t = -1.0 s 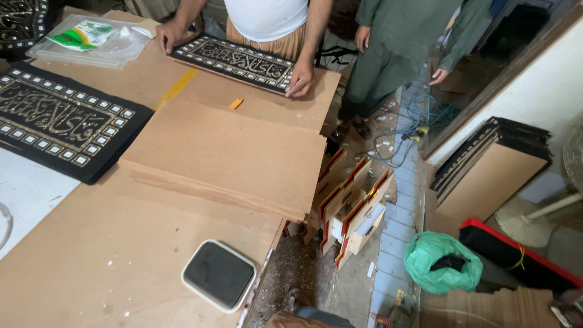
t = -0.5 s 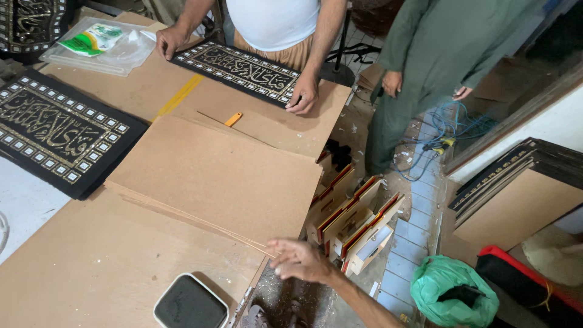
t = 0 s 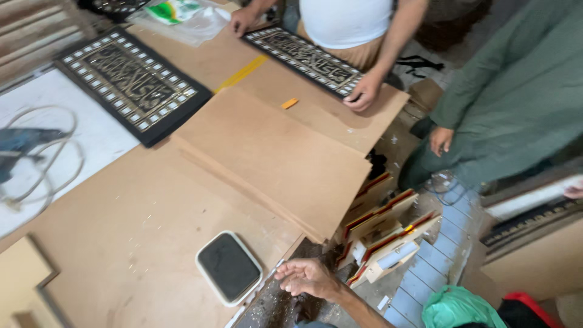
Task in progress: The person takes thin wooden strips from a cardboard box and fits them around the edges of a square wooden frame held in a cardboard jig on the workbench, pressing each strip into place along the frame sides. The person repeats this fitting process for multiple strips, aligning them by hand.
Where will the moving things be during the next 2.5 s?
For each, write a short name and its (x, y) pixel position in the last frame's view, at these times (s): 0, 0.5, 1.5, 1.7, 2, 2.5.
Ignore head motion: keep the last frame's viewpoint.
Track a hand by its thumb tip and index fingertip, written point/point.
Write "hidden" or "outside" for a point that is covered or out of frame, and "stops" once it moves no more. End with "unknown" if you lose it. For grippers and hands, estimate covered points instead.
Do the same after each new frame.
tan notched panel with square wooden frame and black clock mechanism: (18, 292) (18, 292) (18, 292) (18, 292) outside outside
left hand: (121, 319)/(105, 303) outside outside outside outside outside
right hand: (288, 286)/(278, 269) outside outside outside outside outside

